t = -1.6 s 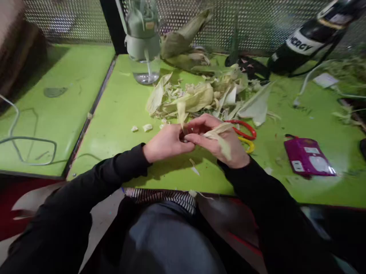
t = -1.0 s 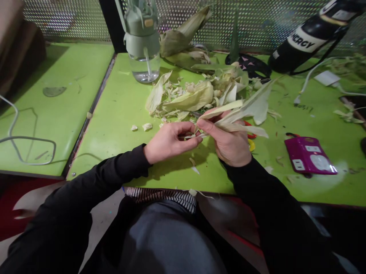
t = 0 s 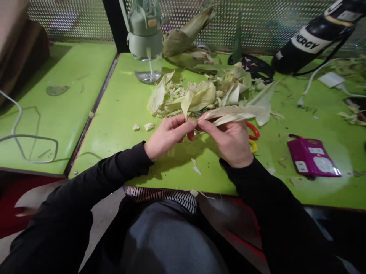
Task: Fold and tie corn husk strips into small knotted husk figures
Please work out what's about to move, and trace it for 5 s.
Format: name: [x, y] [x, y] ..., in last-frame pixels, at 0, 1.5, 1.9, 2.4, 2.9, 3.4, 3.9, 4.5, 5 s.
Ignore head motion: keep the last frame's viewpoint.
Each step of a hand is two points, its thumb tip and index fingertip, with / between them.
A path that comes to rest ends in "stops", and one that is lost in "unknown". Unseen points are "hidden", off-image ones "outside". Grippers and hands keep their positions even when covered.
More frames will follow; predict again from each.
knotted pale corn husk strips: [196, 124] [191, 116] [193, 122] [194, 125] [195, 129] [198, 124] [194, 128] [198, 129] [202, 133]
left hand: [199, 121]/[195, 131] [198, 118]/[198, 113] [198, 124]/[194, 120] [201, 132]/[197, 128] [201, 135]/[194, 136] [196, 125]/[194, 118] [201, 138]/[195, 132] [198, 135]/[196, 125] [206, 139]/[198, 135]
right hand: [198, 120]/[195, 124] [199, 119]/[198, 114] [199, 123]/[201, 133] [204, 115]/[205, 130] [211, 116]/[204, 126] [207, 112]/[203, 120] [192, 126]/[193, 126] [199, 118]/[202, 121] [203, 118]/[207, 124]

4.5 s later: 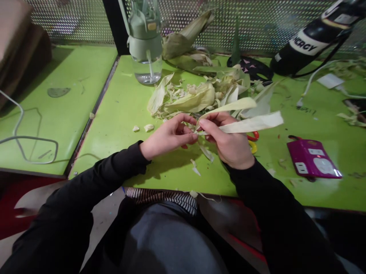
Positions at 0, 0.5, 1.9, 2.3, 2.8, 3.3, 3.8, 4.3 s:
knotted pale corn husk strips: [197, 130] [201, 134] [193, 123] [195, 126] [196, 125] [192, 121] [198, 129] [197, 126]
left hand: [197, 136]/[195, 126] [205, 140]/[197, 136] [196, 128]/[196, 125] [200, 128]/[197, 128] [203, 128]/[198, 128] [200, 122]/[195, 125] [204, 133]/[201, 131] [193, 128]/[202, 127]
right hand: [198, 120]/[201, 123] [202, 120]/[206, 125] [198, 121]/[199, 129] [199, 129]/[202, 138] [205, 121]/[207, 127] [187, 140]/[192, 151] [216, 112]/[209, 120] [198, 122]/[202, 118]

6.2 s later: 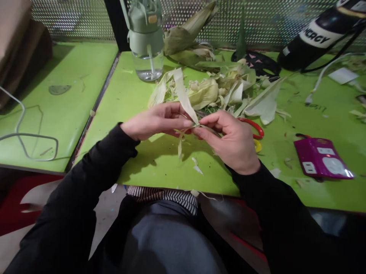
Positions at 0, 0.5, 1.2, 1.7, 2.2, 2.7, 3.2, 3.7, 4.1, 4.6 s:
knotted pale corn husk strips: [197, 126] [198, 121] [200, 120] [196, 122] [197, 122] [195, 123] [194, 127] [193, 124] [185, 107] [181, 104]
left hand: [195, 124]/[193, 121] [196, 125]/[193, 126] [203, 123]/[196, 126] [206, 116]/[193, 125] unknown
right hand: [192, 128]/[198, 126] [196, 123]/[196, 118] [201, 124]/[196, 119] [198, 127]/[200, 126] [198, 127]/[199, 125] [197, 125]/[198, 127] [196, 128]/[196, 131] [198, 122]/[196, 123] [218, 107]/[218, 105] [181, 135]/[182, 137]

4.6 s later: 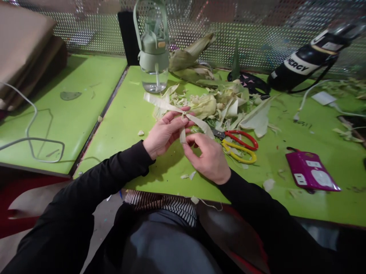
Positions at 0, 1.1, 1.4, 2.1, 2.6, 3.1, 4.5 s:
knotted pale corn husk strips: [184, 116] [204, 128] [210, 123] [194, 128] [190, 125] [192, 126] [197, 128]
left hand: [187, 118]/[189, 108] [197, 145]/[218, 113] [198, 146]/[222, 119] [195, 128]/[200, 126] [186, 121]/[191, 118] [193, 122]/[196, 125] [195, 127]/[191, 131]
right hand: [183, 143]/[184, 146] [196, 134]/[199, 127] [207, 129]/[208, 123] [204, 132]/[201, 126] [198, 141]/[187, 136] [205, 130]/[203, 133] [206, 130]/[203, 126]

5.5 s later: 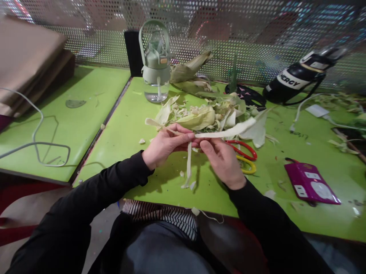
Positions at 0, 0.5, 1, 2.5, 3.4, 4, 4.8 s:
knotted pale corn husk strips: [192, 137] [190, 138] [198, 142] [202, 144] [204, 152] [205, 148] [199, 149]
left hand: [195, 134]/[188, 134] [194, 133]/[195, 129] [201, 144]/[202, 139] [206, 144]/[199, 142] [201, 163]/[203, 161] [204, 151]/[201, 140] [200, 152]/[200, 138]
right hand: [199, 142]/[195, 138] [190, 154]/[181, 150] [206, 139]/[204, 139] [206, 144]/[214, 144] [205, 140]/[210, 135] [219, 134]/[209, 143] [206, 144]/[209, 142]

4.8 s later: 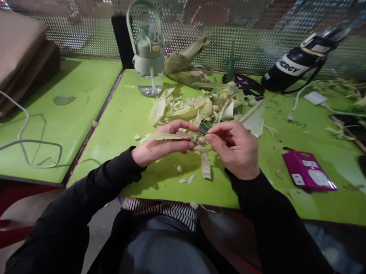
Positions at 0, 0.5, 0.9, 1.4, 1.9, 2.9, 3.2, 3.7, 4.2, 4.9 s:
knotted pale corn husk strips: [196, 142] [195, 142] [188, 132] [193, 139] [197, 143] [184, 133] [186, 138] [191, 137] [190, 135] [186, 136]
left hand: [197, 146]/[197, 131] [197, 145]/[192, 127] [189, 131]/[189, 122] [197, 142]/[194, 133] [196, 147]/[198, 138] [188, 126]/[182, 129] [190, 131]/[184, 132] [192, 136]/[188, 132] [190, 134]/[187, 131] [184, 132]/[184, 128]
right hand: [203, 136]/[207, 134] [196, 135]/[199, 131] [207, 140]/[199, 145] [197, 134]/[195, 130] [206, 134]/[207, 134] [191, 147]/[191, 141] [187, 148]/[183, 143] [194, 135]/[196, 137] [188, 136]/[192, 137] [185, 140]/[189, 139]

